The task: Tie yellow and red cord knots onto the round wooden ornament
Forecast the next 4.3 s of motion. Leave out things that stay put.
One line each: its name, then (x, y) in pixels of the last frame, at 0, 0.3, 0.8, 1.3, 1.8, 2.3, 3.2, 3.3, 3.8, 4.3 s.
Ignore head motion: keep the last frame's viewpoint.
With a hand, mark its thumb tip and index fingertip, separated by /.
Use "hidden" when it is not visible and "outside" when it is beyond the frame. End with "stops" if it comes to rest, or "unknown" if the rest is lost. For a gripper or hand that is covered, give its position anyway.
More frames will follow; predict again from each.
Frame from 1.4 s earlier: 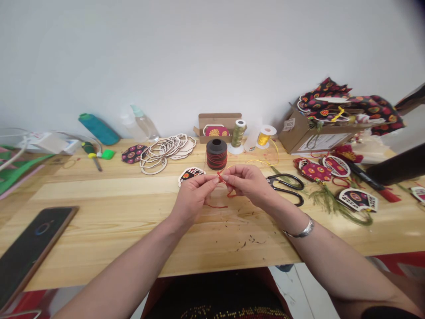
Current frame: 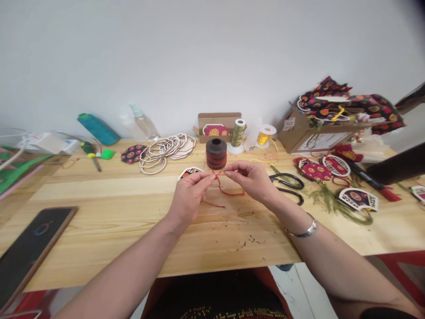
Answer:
right hand: (225, 173)/(224, 174) (231, 175)/(223, 178) (220, 181)/(222, 184) (220, 181)/(223, 185) (221, 178)/(225, 183) (222, 178)/(225, 182) (222, 176)/(220, 180) (221, 180)/(220, 182) (221, 183)/(220, 184) (231, 175)/(227, 176)

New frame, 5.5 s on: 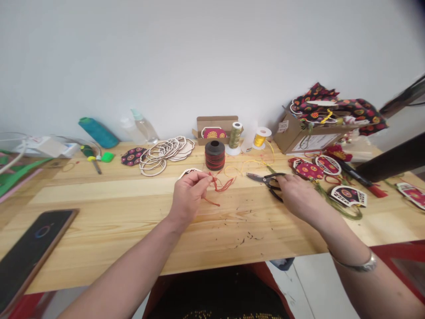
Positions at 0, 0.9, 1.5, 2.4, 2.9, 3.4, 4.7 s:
black-handled scissors: (271, 183) (261, 211) (251, 209) (241, 199) (241, 197) (241, 196) (279, 189)
left hand: (213, 177)/(212, 180) (216, 179)/(216, 182) (218, 180)/(219, 182) (218, 181)/(220, 180) (218, 181)/(222, 181) (219, 180)/(223, 179) (214, 175)/(216, 176)
right hand: (288, 188)/(280, 188) (253, 223)/(268, 223) (246, 218)/(259, 220) (240, 210)/(243, 202) (239, 206)/(243, 199) (240, 206)/(245, 202) (220, 163)/(213, 168)

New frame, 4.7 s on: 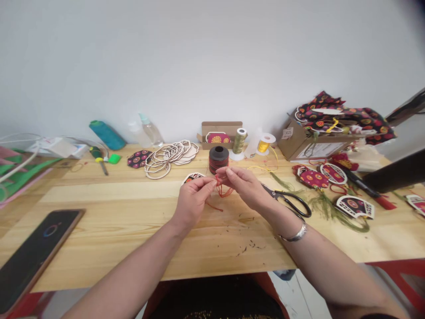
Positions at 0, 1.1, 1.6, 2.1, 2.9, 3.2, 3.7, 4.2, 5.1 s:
left hand: (218, 181)/(220, 181) (220, 183)/(222, 185) (216, 181)/(218, 182) (219, 182)/(222, 184) (222, 186)/(226, 188) (222, 185)/(226, 187) (222, 185)/(226, 185) (225, 186)/(226, 187) (226, 188)/(224, 188)
right hand: (224, 169)/(217, 174) (223, 183)/(217, 180) (235, 178)/(227, 179) (224, 178)/(218, 176) (223, 184)/(222, 185) (224, 182)/(224, 184) stops

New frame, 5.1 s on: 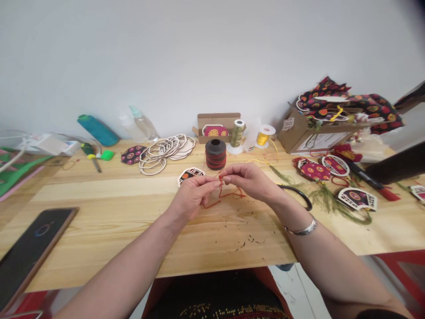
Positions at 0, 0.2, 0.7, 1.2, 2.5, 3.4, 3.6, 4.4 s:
red knotted cord: (220, 182) (217, 180) (212, 177) (218, 181) (220, 180) (221, 179) (221, 178) (226, 181)
left hand: (223, 183)/(221, 184) (218, 177)/(217, 177) (211, 173)/(209, 182) (219, 177)/(219, 178) (220, 181)/(222, 181) (222, 181)/(222, 179) (219, 178)/(220, 178) (225, 192)/(229, 192)
right hand: (223, 179)/(221, 181) (222, 178)/(226, 186) (215, 202)/(217, 208) (220, 169)/(215, 176) (220, 174)/(220, 180) (221, 175)/(222, 179) (225, 173)/(224, 177) (225, 169)/(228, 176)

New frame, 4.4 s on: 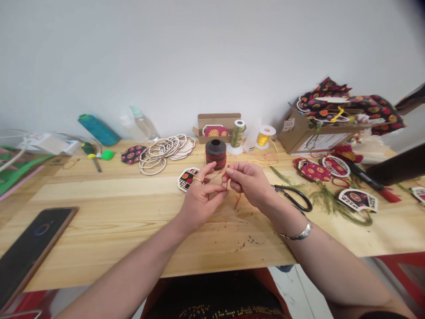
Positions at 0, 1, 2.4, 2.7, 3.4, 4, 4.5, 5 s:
red knotted cord: (226, 182) (221, 182) (218, 181) (216, 181) (213, 181) (217, 181) stops
left hand: (225, 193)/(229, 193) (221, 183)/(223, 182) (218, 179)/(217, 180) (216, 176)/(216, 179) (212, 175)/(209, 179) (219, 177)/(219, 179) (220, 180)/(221, 182) (223, 183)/(223, 182)
right hand: (225, 169)/(228, 177) (220, 179)/(223, 184) (222, 180)/(223, 185) (217, 182)/(224, 194) (214, 291)/(222, 280) (220, 174)/(216, 176) (218, 177)/(220, 180) (219, 177)/(221, 180)

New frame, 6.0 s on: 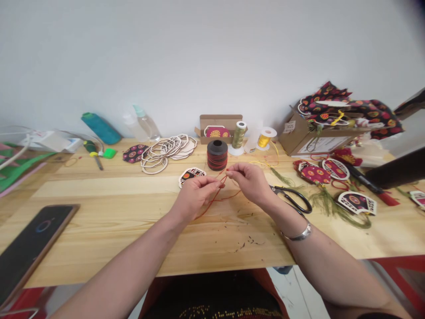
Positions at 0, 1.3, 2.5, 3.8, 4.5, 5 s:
left hand: (223, 182)/(223, 183) (226, 185)/(226, 172) (222, 182)/(224, 182) (219, 176)/(218, 177) (223, 182)/(226, 181) (223, 182)/(224, 185)
right hand: (226, 171)/(228, 177) (221, 178)/(223, 186) (221, 176)/(221, 182) (227, 168)/(226, 173) (221, 177)/(223, 181) (221, 176)/(221, 181)

